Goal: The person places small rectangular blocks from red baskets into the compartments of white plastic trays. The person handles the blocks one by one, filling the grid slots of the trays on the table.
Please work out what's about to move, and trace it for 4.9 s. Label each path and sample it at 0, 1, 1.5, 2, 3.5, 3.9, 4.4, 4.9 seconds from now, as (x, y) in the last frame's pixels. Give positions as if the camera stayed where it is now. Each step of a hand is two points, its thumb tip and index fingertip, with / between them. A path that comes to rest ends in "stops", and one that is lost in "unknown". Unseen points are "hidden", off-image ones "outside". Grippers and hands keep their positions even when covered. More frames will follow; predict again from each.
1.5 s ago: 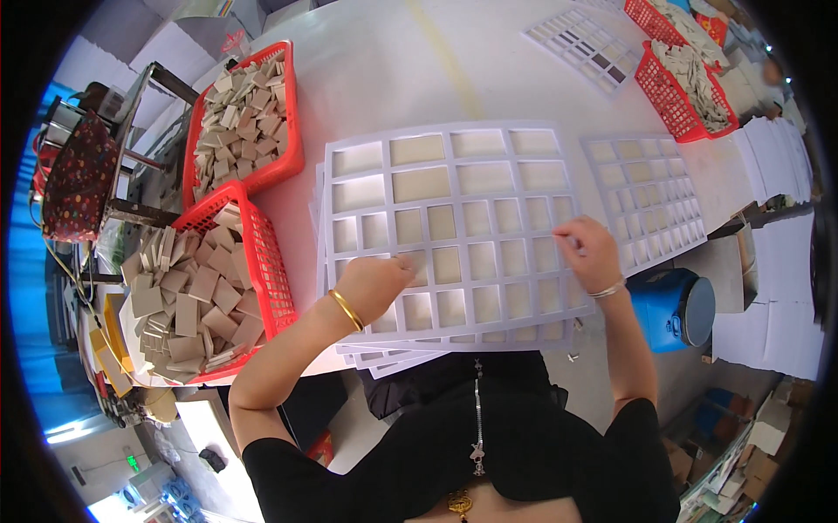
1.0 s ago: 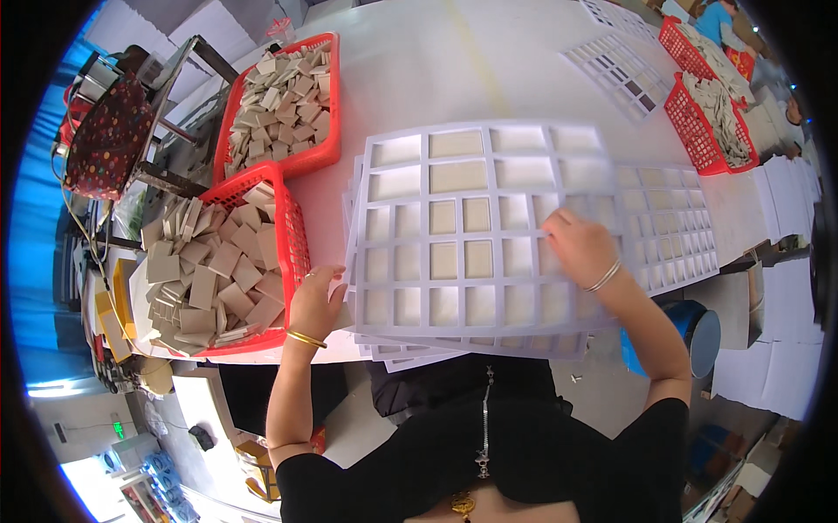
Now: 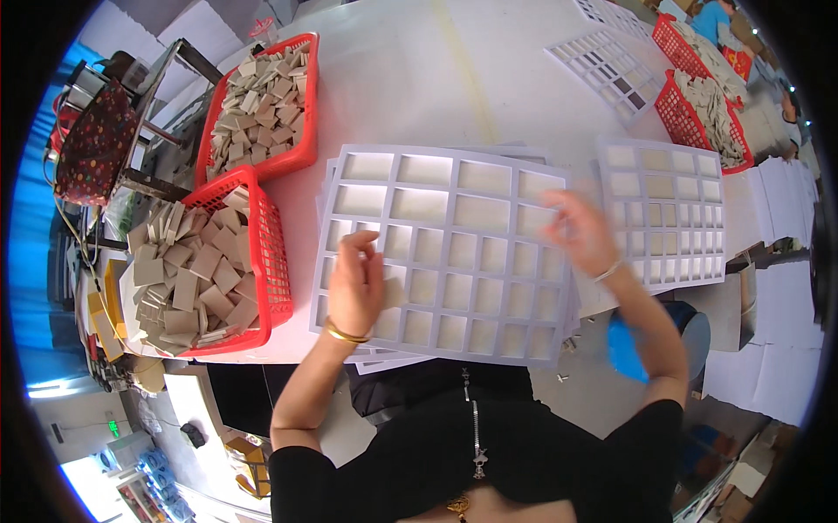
large beige rectangular tile: hidden hidden hidden hidden (442, 151) (427, 173) (423, 179) (422, 183)
left hand: (373, 256)/(370, 237) (340, 324)/(327, 307) (244, 243)/(237, 233) (259, 256)/(251, 241) (405, 198)/(403, 182) (387, 228)/(398, 225) (343, 163)/(350, 157) (302, 163)/(299, 154)
right hand: (544, 231)/(543, 200) (410, 241)/(401, 227) (419, 249)/(413, 244) (415, 247)/(410, 240) (461, 152)/(463, 143) (444, 162)/(442, 158) (441, 185)/(434, 186) (440, 193)/(432, 193)

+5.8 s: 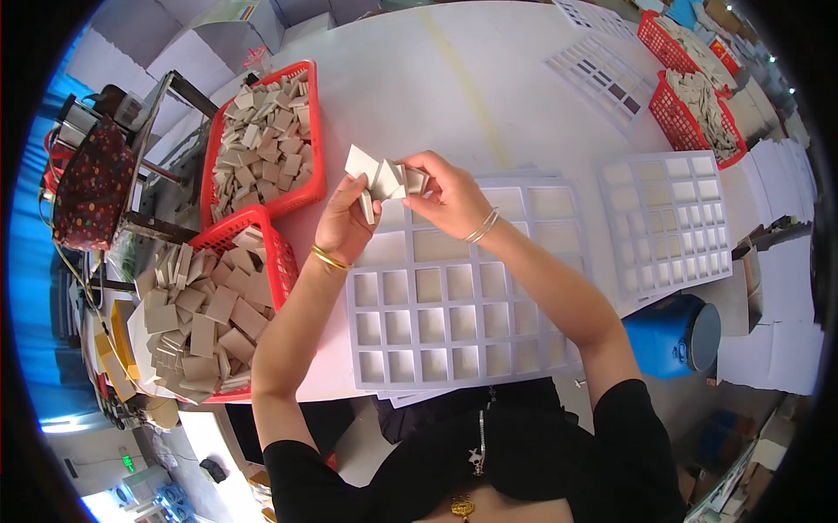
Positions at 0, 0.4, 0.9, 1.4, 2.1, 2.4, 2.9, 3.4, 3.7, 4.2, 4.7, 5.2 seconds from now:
handful of small beige tiles: (382, 179) (420, 208) (392, 256) (412, 294) (377, 322) (378, 319) (384, 323) (385, 326) (385, 327) (400, 322) (341, 344) (327, 355)
small beige tile: hidden hidden hidden (400, 268) (430, 322) stops
small beige tile: hidden hidden hidden hidden hidden hidden hidden hidden hidden (425, 320) (464, 323) (461, 321)
left hand: (359, 176)/(364, 171) (403, 204)/(407, 201) (375, 253)/(378, 257) (402, 283)/(404, 273) (361, 312)/(357, 305) (360, 313)/(357, 307) (366, 316)/(363, 312) (366, 319)/(363, 315) (368, 319)/(364, 315) (386, 315)/(380, 314) (323, 333)/(328, 317) (339, 348)/(334, 338)
right hand: (406, 200)/(404, 166) (433, 233)/(451, 203) (473, 273)/(466, 264) (451, 255)/(440, 232) (432, 322)/(429, 311) (445, 317)/(446, 308) (443, 331)/(439, 326) (441, 332)/(434, 323) (444, 327)/(437, 317) (433, 332)/(419, 307) (474, 312)/(470, 306) (489, 304)/(486, 294)

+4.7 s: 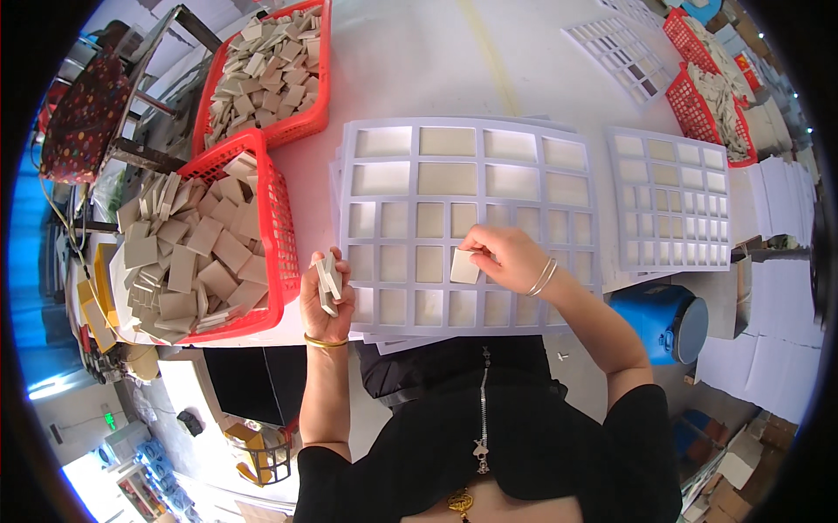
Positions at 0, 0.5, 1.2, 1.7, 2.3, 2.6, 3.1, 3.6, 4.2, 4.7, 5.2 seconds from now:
white plastic grid tray: (473, 221) (473, 221) (472, 221) (471, 223) (505, 211) (622, 197) (653, 210) stops
handful of small beige tiles: (329, 281) (312, 293) hidden hidden (337, 324) (429, 308) (560, 277) (447, 266) hidden hidden hidden
small beige tile: hidden hidden hidden hidden hidden hidden hidden (465, 245) (464, 208) (458, 215) hidden
left hand: (311, 267)/(317, 251) (326, 286)/(321, 275) (324, 295)/(319, 291) (328, 303)/(321, 300) (359, 319)/(352, 306) (554, 276)/(550, 260) (559, 248)/(562, 256) (453, 245)/(451, 233) (419, 203)/(418, 197) (417, 201)/(419, 198) (407, 204)/(407, 186)
right hand: (476, 257)/(471, 249) (492, 249)/(491, 238) (605, 216)/(611, 212) (602, 231)/(600, 230) (627, 247)/(623, 236) (713, 228)/(712, 229) (620, 225)/(625, 199) (480, 265)/(475, 227) (481, 201)/(473, 184) (463, 211)/(460, 201) (430, 238)/(420, 212)

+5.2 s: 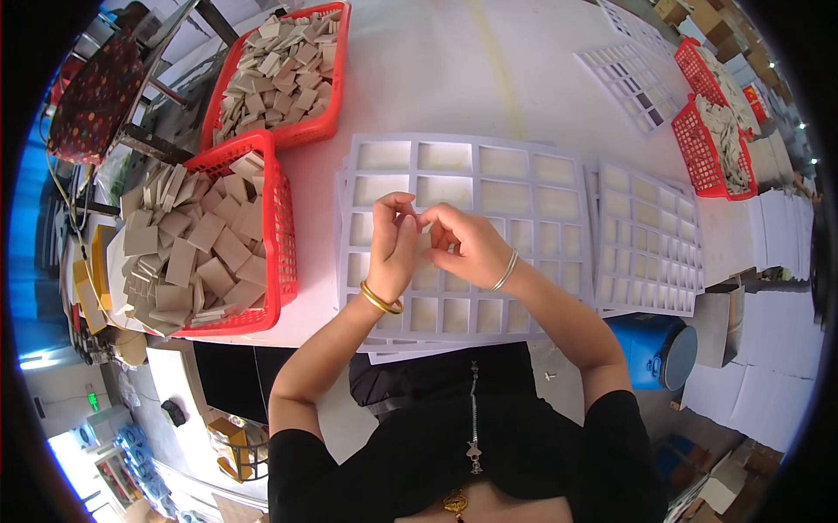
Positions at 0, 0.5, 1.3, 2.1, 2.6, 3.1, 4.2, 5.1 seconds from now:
small beige tile: (424, 242) (426, 270) stops
large beige rectangular tile: hidden hidden hidden (424, 215) (446, 184) (451, 192) (444, 191) (444, 191)
large beige rectangular tile: hidden hidden hidden (448, 197) (499, 144) (486, 141) (441, 163) (450, 153)
left hand: (409, 221)/(411, 203) (192, 225)/(187, 216) (250, 208)/(238, 201) (449, 209)/(439, 194) (443, 182)/(442, 169) (434, 187)/(447, 173) (311, 98)/(304, 78) (428, 205)/(420, 187)
right hand: (430, 256)/(422, 230) (436, 269)/(431, 254) (442, 278)/(433, 270) (451, 212)/(453, 174) (520, 146)/(525, 125) (507, 144)/(514, 127) (460, 183)/(457, 183) (461, 200)/(466, 184)

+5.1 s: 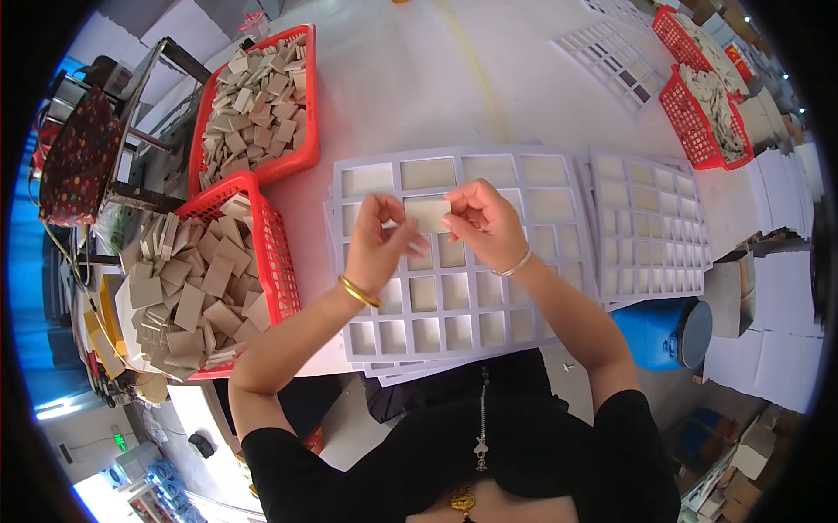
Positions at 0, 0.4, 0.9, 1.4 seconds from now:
small beige tile: (428, 216) (456, 289) stops
left hand: (415, 227)/(405, 210) (370, 291)/(360, 272) (344, 312)/(338, 311) (334, 329)/(329, 325)
right hand: (447, 219)/(450, 201) (464, 277)/(459, 271) (476, 289)/(471, 277) (574, 268)/(588, 248)

